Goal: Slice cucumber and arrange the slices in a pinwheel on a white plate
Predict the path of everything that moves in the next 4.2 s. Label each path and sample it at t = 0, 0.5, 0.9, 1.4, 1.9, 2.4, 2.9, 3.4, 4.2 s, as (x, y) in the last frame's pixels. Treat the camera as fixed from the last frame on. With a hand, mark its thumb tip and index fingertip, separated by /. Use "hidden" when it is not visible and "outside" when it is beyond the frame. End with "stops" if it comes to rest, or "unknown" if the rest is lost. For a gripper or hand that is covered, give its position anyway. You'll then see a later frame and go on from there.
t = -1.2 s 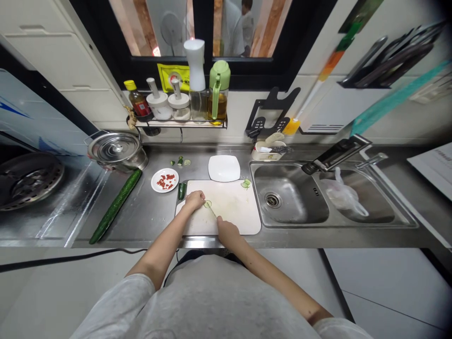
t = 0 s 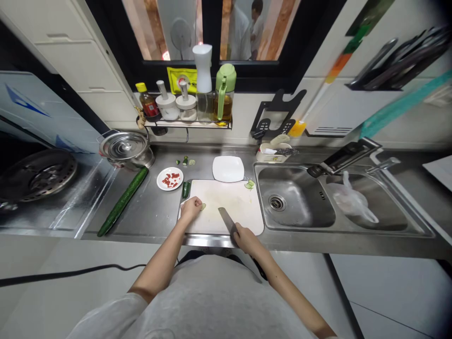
kitchen knife with black handle: (229, 222) (228, 222) (230, 219) (236, 217) (230, 213) (228, 213) (227, 211) stops
short cucumber piece: (186, 189) (186, 189) (187, 187) (206, 194) (217, 206) stops
thin cucumber slice: (203, 205) (194, 207) stops
left hand: (203, 205)/(201, 204) (189, 206)/(190, 204) (190, 190)/(183, 182) (208, 197)/(206, 189) (217, 209)/(219, 204) stops
right hand: (237, 232)/(234, 231) (236, 231)/(234, 231) (238, 229)/(236, 229) (242, 226)/(240, 225) (238, 224)/(236, 222) (237, 224)/(233, 221) (236, 222)/(233, 220) (235, 223)/(232, 221) (232, 221)/(229, 219)

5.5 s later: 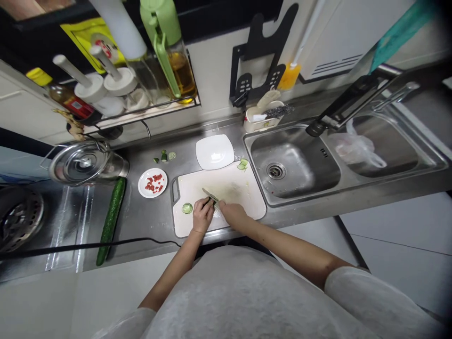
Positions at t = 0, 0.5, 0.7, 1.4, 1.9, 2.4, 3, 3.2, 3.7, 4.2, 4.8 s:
kitchen knife with black handle: (215, 198) (218, 195) (224, 192) (229, 193) (230, 190) (233, 198) (226, 205) stops
short cucumber piece: (210, 202) (211, 201) (206, 199) (174, 189) (173, 194) stops
left hand: (212, 206)/(214, 200) (213, 205)/(214, 199) (206, 200)/(205, 193) (184, 187)/(177, 182) (206, 195)/(210, 196) (208, 202)/(209, 196) (206, 203)/(206, 196) stops
right hand: (227, 208)/(223, 207) (227, 206)/(223, 203) (230, 204)/(228, 202) (228, 205)/(227, 205) (227, 207)/(226, 203) (235, 212)/(235, 211) (233, 220)/(230, 217) (232, 220)/(230, 217) (232, 220)/(229, 216) (232, 222)/(227, 217) (235, 225)/(229, 219)

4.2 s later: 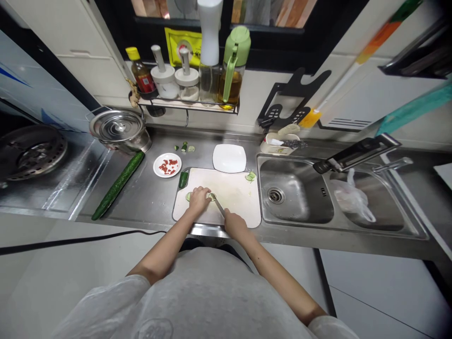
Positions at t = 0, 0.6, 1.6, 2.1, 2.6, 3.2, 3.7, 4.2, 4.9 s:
kitchen knife with black handle: (221, 209) (221, 211) (247, 218) (247, 204) (249, 200) stops
white square plate: (229, 158) (229, 158) (229, 158) (229, 158) (229, 158) (232, 159) (232, 158) (230, 183) (222, 201)
thin cucumber slice: (210, 196) (212, 197) (193, 195) stops
left hand: (210, 198)/(210, 192) (209, 198)/(210, 192) (193, 197)/(191, 196) (187, 196)/(188, 193) (193, 200)/(195, 200) (194, 201)/(195, 199) (196, 200)/(195, 198) (187, 200)/(186, 195) (188, 198)/(185, 193)
right hand: (228, 220)/(225, 216) (230, 225)/(226, 219) (252, 217)/(253, 216) (253, 203)/(255, 199) (254, 202)/(258, 200) (246, 160)/(247, 161) (245, 159)/(245, 161) (246, 182)/(249, 188) (238, 199)/(239, 204)

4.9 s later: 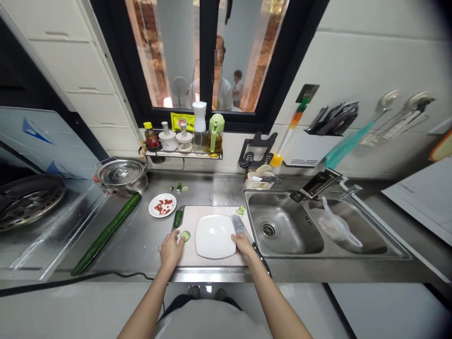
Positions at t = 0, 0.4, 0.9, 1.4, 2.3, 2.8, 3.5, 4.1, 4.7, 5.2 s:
thin cucumber slice: (185, 235) (185, 235) (185, 235) (185, 235) (184, 234) (187, 230) (200, 228) (204, 226) (210, 224) (212, 220)
left hand: (182, 236)/(179, 231) (183, 237)/(182, 234) (182, 238)/(181, 233) (179, 236)/(181, 232) (181, 234)/(182, 235) (183, 229)/(184, 228) (198, 225)/(196, 226) (205, 228)/(202, 221) (214, 228)/(209, 219) (211, 223)/(212, 214)
right hand: (231, 233)/(232, 238) (231, 236)/(231, 242) (232, 237)/(235, 235) (231, 233)/(232, 228) (227, 236)/(227, 233) (217, 233)/(216, 231) (205, 226)/(204, 230) (210, 229)/(208, 232) (216, 230)/(215, 233) (218, 225)/(216, 227)

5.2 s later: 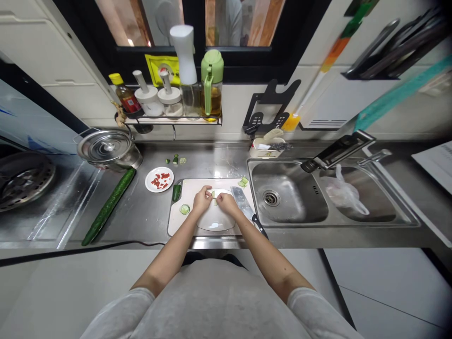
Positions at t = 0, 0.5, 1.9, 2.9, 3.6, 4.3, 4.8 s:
thin cucumber slice: (184, 209) (184, 209) (184, 209) (185, 209) (189, 209) (202, 208) (206, 207)
left hand: (212, 197)/(212, 188) (212, 195)/(213, 192) (211, 194)/(212, 190) (183, 211)/(182, 207) (189, 207)/(186, 207) (199, 204)/(201, 206) (204, 204)/(208, 205)

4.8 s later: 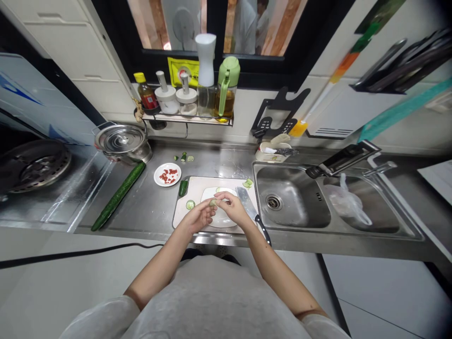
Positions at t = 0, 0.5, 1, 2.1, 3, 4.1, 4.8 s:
left hand: (211, 199)/(214, 201) (214, 200)/(212, 195) (217, 199)/(215, 196) (215, 194)/(215, 193) (217, 193)/(215, 194) (192, 207)/(191, 202) (190, 208)/(191, 202)
right hand: (216, 200)/(217, 202) (223, 198)/(222, 200) (224, 196)/(227, 198) (226, 192)/(225, 192) (225, 192)/(226, 190) (235, 215)/(233, 218) (235, 220)/(232, 221)

